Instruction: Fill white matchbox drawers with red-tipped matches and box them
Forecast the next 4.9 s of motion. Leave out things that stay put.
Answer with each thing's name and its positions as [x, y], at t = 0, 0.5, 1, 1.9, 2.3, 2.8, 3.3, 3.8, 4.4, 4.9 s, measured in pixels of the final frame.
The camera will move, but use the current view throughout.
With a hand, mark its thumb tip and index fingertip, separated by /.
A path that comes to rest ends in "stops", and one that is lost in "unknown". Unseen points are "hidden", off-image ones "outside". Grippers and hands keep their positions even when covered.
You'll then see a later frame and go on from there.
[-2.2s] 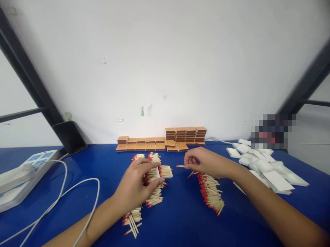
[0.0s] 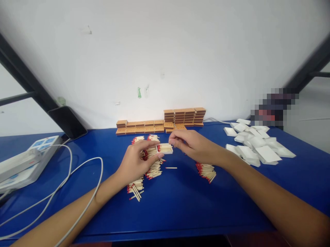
red-tipped match: [172, 168] [166, 173] [166, 148] hidden hidden hidden hidden hidden hidden hidden
small bunch of red-tipped matches: hidden hidden hidden hidden hidden [195, 149] [191, 142] [202, 142] [200, 141] [188, 149]
left hand: [163, 154]/[160, 143] [158, 148]/[155, 140] [163, 156]/[161, 144] [164, 157]/[163, 145] [161, 152]/[159, 142] [162, 154]/[160, 143] [162, 154]/[160, 143] [163, 156]/[161, 144] stops
right hand: [170, 143]/[173, 148] [170, 175]/[174, 173] [171, 147]/[172, 150] [169, 146]/[170, 148] [184, 146]/[185, 147] [197, 150]/[198, 150] [194, 143]/[195, 143] [201, 141]/[204, 141] [200, 143]/[203, 142] [187, 150]/[191, 150]

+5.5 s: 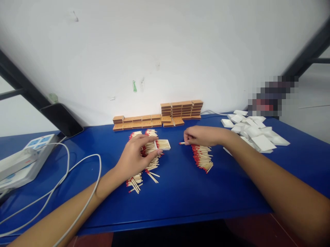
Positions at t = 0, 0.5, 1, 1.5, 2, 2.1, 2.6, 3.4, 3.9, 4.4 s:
small bunch of red-tipped matches: [184, 143] [164, 141] [164, 144] hidden hidden hidden hidden hidden hidden hidden
right hand: [187, 144]/[190, 145] [167, 142]/[170, 144] [164, 143]/[168, 146] [166, 140]/[167, 142] [164, 143]/[165, 145] [163, 143]/[165, 145] [162, 141]/[166, 145] [163, 139]/[166, 139] [160, 135]/[166, 143] [154, 141]/[161, 147]

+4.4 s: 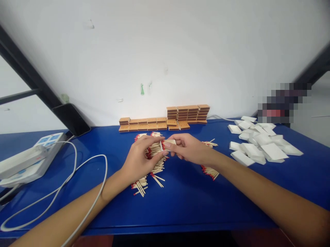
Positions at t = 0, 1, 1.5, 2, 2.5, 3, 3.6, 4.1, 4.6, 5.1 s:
white matchbox drawer filled with matches: [169, 145] [194, 116] [192, 118] [190, 116] [184, 122] [183, 125] [183, 131] [180, 132] [182, 133] hidden
orange matchbox sleeve: [172, 123] [174, 121] [174, 122] [175, 123] [172, 124] [171, 128] [173, 132] [173, 131] [174, 133] [178, 136]
left hand: [167, 152]/[166, 139] [172, 124]/[173, 122] [174, 126]/[173, 123] [179, 128]/[176, 120] [176, 130]/[174, 121] [174, 132]/[173, 123] [176, 136]/[175, 127] [177, 135]/[175, 125] [177, 140]/[175, 127] [184, 140]/[184, 132]
right hand: [162, 144]/[167, 150] [192, 114]/[196, 119] [189, 115]/[195, 121] [188, 113]/[189, 114] [181, 119]/[181, 120] [177, 123]/[177, 124] [179, 125]/[178, 129] [179, 127]/[173, 126] [181, 124]/[174, 125] [180, 121]/[171, 118]

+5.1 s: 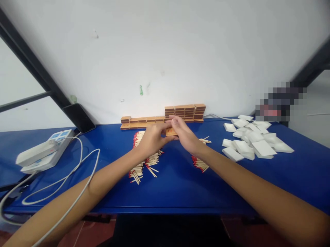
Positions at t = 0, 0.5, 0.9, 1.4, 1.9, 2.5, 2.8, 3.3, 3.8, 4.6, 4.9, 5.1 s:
orange matchbox sleeve: [171, 132] hidden hidden hidden hidden hidden hidden hidden hidden [135, 116] stops
left hand: [176, 136]/[177, 128] [171, 134]/[172, 134] [170, 135]/[172, 134] [169, 133]/[173, 131] [168, 130]/[171, 128] [168, 131]/[172, 130] [169, 131]/[173, 132] [170, 127]/[172, 128] [157, 122]/[159, 121] [134, 117]/[139, 117] [133, 117]/[140, 117] [137, 118]/[140, 118]
right hand: [172, 118]/[166, 116] [167, 128]/[170, 108] [175, 132]/[170, 121] [171, 137]/[165, 127] [171, 133]/[165, 123] [170, 135]/[165, 126] [173, 133]/[166, 128] [173, 133]/[168, 127] [176, 121]/[172, 119] [183, 116]/[180, 119] [193, 109]/[190, 111] [216, 102]/[214, 104]

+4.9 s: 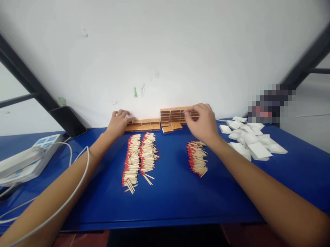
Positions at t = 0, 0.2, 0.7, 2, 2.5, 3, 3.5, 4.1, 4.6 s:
white matchbox drawer: [225, 129] [225, 129] [220, 126] [144, 136] [147, 140] [152, 144] [145, 138] stops
pair of red-tipped matches: [148, 178] [148, 178] [148, 178] [150, 178] [159, 144] [158, 148] hidden hidden hidden
left hand: [127, 121]/[135, 120] [131, 122]/[134, 121] [142, 138]/[141, 137] [146, 142]/[144, 135] [150, 147]/[148, 138] [154, 152]/[154, 140] [147, 143]/[145, 136] stops
right hand: [188, 112]/[186, 114] [211, 105]/[209, 107] [219, 129]/[223, 128] [154, 176]/[157, 177] [162, 144]/[164, 146] [159, 147]/[162, 147] [150, 172]/[153, 174] [151, 172]/[154, 172] [154, 170]/[158, 172]

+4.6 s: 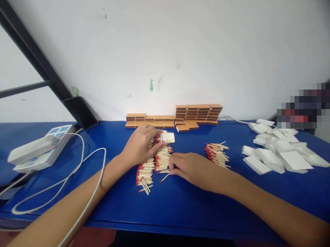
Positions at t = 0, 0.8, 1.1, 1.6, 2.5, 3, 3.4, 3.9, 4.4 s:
white matchbox drawer: [168, 138] [168, 139] [168, 140] [168, 140] [174, 142] [175, 144] [173, 141] [169, 137] [169, 138]
small bunch of red-tipped matches: [166, 177] [169, 178] [168, 178] [174, 165] [176, 145] [176, 147] hidden hidden hidden
left hand: [166, 143]/[165, 135] [167, 145]/[164, 136] [167, 145]/[165, 137] [167, 146]/[164, 138] [173, 149]/[170, 139] [174, 151]/[172, 140] [172, 147]/[169, 137] [167, 142]/[165, 133] [168, 144]/[166, 133]
right hand: [171, 170]/[175, 173] [176, 177]/[182, 179] [175, 175]/[177, 178] [178, 162]/[182, 165] [184, 143]/[187, 146] [183, 144]/[183, 146] [178, 147]/[180, 149] [168, 171]/[167, 174] [167, 172]/[169, 175]

